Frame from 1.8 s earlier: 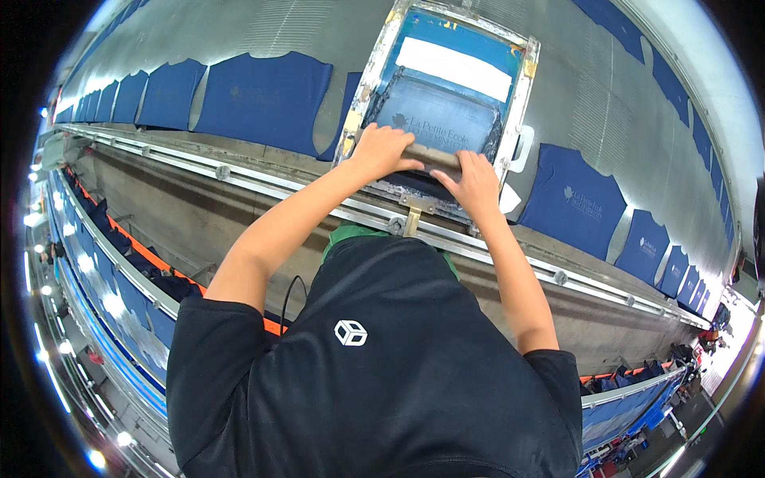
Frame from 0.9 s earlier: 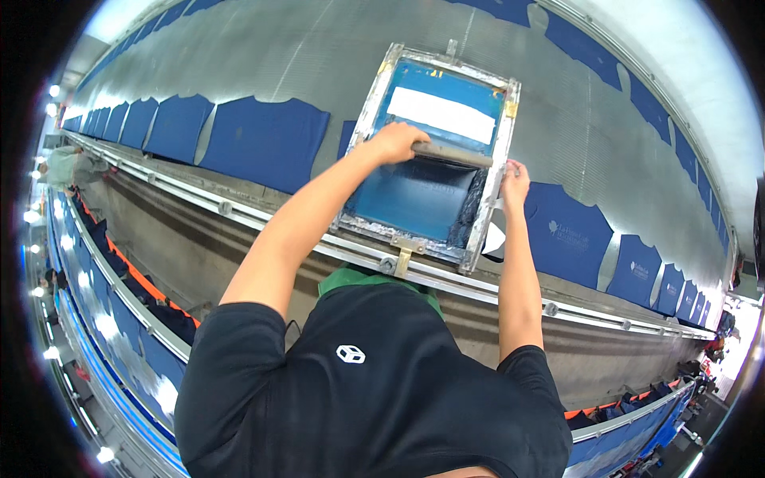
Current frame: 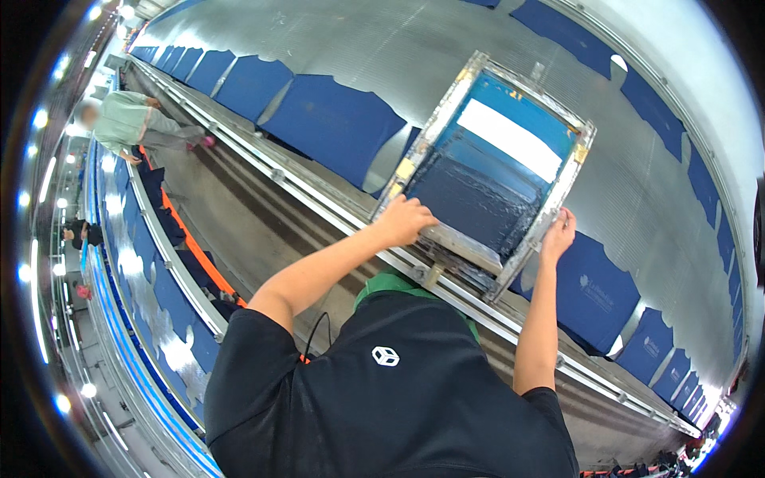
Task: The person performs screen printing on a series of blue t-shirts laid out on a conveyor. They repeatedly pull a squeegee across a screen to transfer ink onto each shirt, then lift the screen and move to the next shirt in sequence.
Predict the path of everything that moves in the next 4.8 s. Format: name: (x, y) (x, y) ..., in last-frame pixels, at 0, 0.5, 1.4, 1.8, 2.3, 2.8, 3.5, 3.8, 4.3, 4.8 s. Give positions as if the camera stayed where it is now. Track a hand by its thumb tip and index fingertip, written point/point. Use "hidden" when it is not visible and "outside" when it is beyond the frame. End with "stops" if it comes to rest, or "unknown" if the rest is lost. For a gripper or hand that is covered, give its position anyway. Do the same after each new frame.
metal-framed blue printing screen: (488, 172) (488, 172) (484, 180) (484, 180) (484, 180) (484, 180) (484, 180) (485, 180) (487, 174) (363, 101)
ink-stained squeegee: (452, 243) (496, 174) (441, 257) (481, 197) (500, 168) (449, 245) (474, 198) (496, 162) (438, 238) (318, 160)
left hand: (412, 231)/(434, 223) (461, 164)/(474, 153) (393, 233)/(420, 231) (446, 182)/(458, 173) (462, 161)/(469, 152) (415, 230)/(428, 219) (470, 193)/(457, 173) (484, 158)/(482, 140) (403, 239)/(432, 230) (287, 159)/(306, 146)
right hand: (563, 212)/(561, 210) (554, 195)/(562, 183) (476, 289)/(478, 268) (507, 220)/(516, 211) (520, 197)/(532, 190) (477, 270)/(485, 252) (513, 202)/(526, 194) (548, 209)/(556, 207) (566, 199)/(566, 195) (424, 118)/(425, 118)

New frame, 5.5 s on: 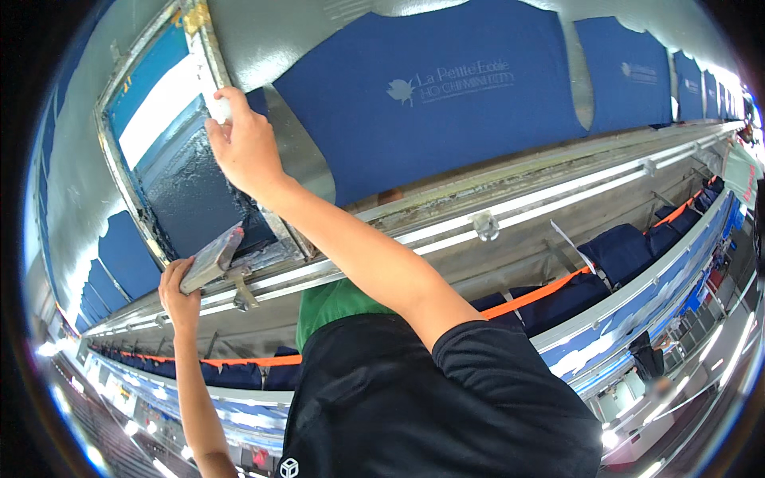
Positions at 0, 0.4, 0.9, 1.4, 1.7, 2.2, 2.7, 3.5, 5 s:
metal-framed blue printing screen: (185, 155) (185, 150) (179, 149) (170, 155) (170, 152) (173, 140) (166, 144) stops
ink-stained squeegee: (212, 259) (204, 272) (190, 274) (198, 276) (196, 279) (196, 286) (190, 289) (185, 282) (188, 290)
left hand: (190, 287)/(189, 259) (191, 287)/(184, 266) (178, 284)/(174, 263) (189, 287)/(179, 267) (188, 288)/(178, 269) (189, 289)/(179, 272) stops
right hand: (211, 124)/(222, 97) (205, 140)/(217, 103) (201, 143)/(219, 102) (205, 148)/(222, 90) (206, 145)/(222, 93) (204, 144)/(216, 103) (198, 160)/(209, 111) (200, 148)/(208, 106) (198, 154)/(206, 113)

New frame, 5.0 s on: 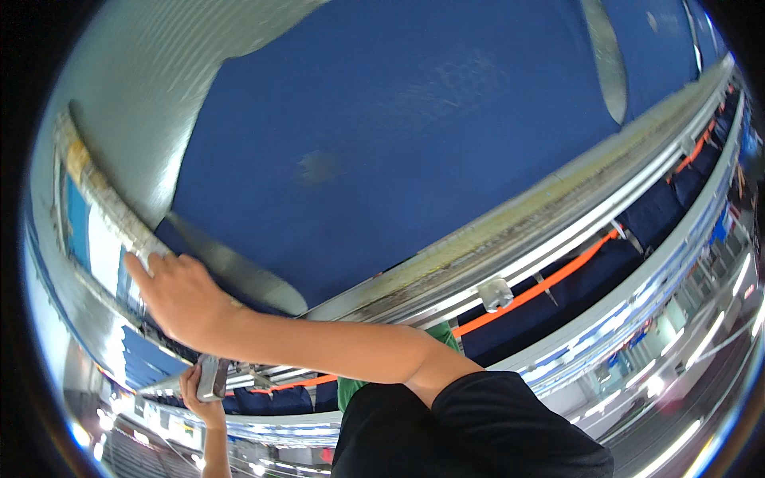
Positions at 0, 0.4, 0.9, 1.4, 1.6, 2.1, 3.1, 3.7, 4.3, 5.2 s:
metal-framed blue printing screen: (123, 275) (131, 280) (139, 281) (133, 279) (127, 279) (144, 265) (153, 246) (142, 286) stops
ink-stained squeegee: (213, 378) (223, 379) (227, 378) (221, 381) (219, 382) (217, 355) (227, 357) (123, 283) (211, 330) (207, 330)
left hand: (211, 380)/(196, 368) (220, 382)/(203, 369) (222, 383)/(203, 370) (221, 382)/(202, 370) (220, 382)/(201, 369) (210, 374)/(202, 364) (221, 371)/(208, 364) (135, 301)/(121, 283) (199, 342)/(191, 332) (195, 334)/(186, 326)
right hand: (154, 295)/(138, 253) (151, 295)/(137, 253) (156, 297)/(136, 254) (157, 296)/(139, 255) (154, 296)/(138, 254) (147, 264)/(140, 248) (157, 184)/(165, 164) (136, 284)/(108, 251) (247, 315)/(213, 312) (232, 324)/(210, 315)

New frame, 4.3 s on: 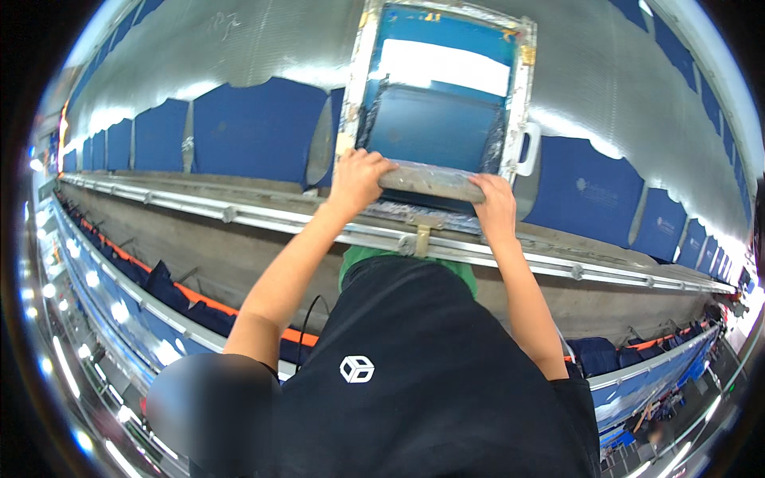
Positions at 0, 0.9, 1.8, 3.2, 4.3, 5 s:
metal-framed blue printing screen: (436, 110) (436, 110) (436, 110) (397, 100) (240, 101) (240, 101)
ink-stained squeegee: (428, 182) (434, 178) (431, 188) (377, 200) (257, 82) (239, 189)
left hand: (373, 178)/(394, 166) (388, 170)/(396, 159) (394, 190)/(394, 171) (355, 216)/(369, 194) (234, 95)/(243, 76) (214, 195)/(224, 180)
right hand: (478, 199)/(474, 176) (481, 193)/(482, 175) (466, 205)/(473, 185) (509, 94)/(506, 90) (278, 86)/(293, 62) (277, 208)/(265, 185)

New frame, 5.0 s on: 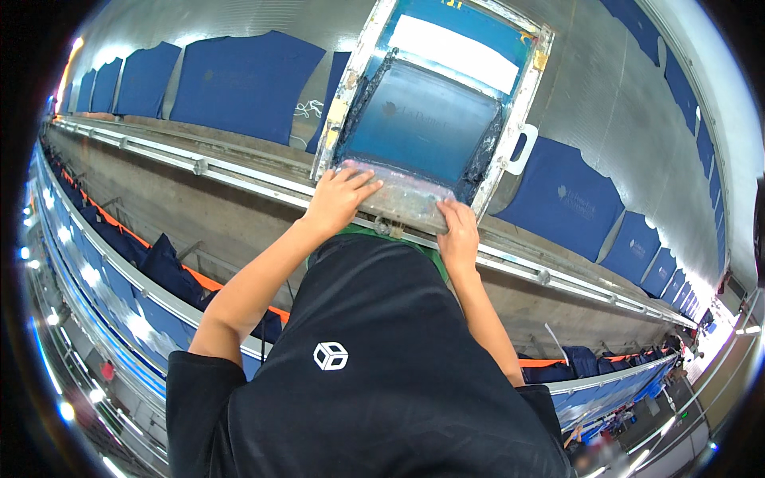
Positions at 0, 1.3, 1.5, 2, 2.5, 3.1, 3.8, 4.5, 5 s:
metal-framed blue printing screen: (436, 102) (436, 102) (436, 102) (436, 102) (440, 94) (331, 54) (256, 50) (237, 51) (237, 51)
ink-stained squeegee: (399, 196) (427, 153) (412, 178) (415, 152) (454, 93) (305, 146) (245, 73) (244, 103) (241, 83)
left hand: (354, 194)/(379, 179) (380, 140)/(396, 131) (374, 171)/(382, 154) (415, 147)/(403, 120) (423, 94)/(438, 78) (279, 157)/(287, 128) (214, 83)/(225, 70) (213, 101)/(228, 90) (209, 92)/(221, 79)
right hand: (444, 228)/(444, 203) (461, 172)/(468, 156) (447, 195)/(455, 178) (449, 138)/(467, 132) (524, 119)/(524, 115) (447, 63)/(446, 60) (347, 56)/(358, 52) (278, 114)/(276, 96) (267, 99)/(276, 83)

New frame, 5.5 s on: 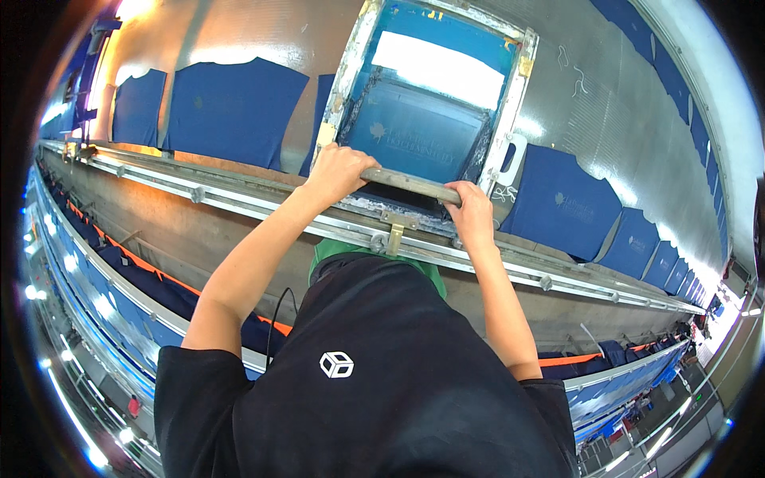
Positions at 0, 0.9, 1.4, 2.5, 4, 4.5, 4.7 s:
metal-framed blue printing screen: (424, 110) (424, 110) (424, 110) (426, 107) (222, 449) (148, 338) (143, 335)
ink-stained squeegee: (406, 184) (401, 185) (404, 156) (398, 201) hidden hidden hidden
left hand: (361, 177)/(376, 163) (369, 185)/(369, 167) (404, 151)/(387, 123) (354, 208)/(376, 189) unknown
right hand: (446, 194)/(452, 181) (431, 203)/(440, 184) (447, 133)/(456, 138) (537, 122)/(533, 119) (298, 449)/(287, 433) (174, 334)/(171, 317) (165, 329)/(158, 315)

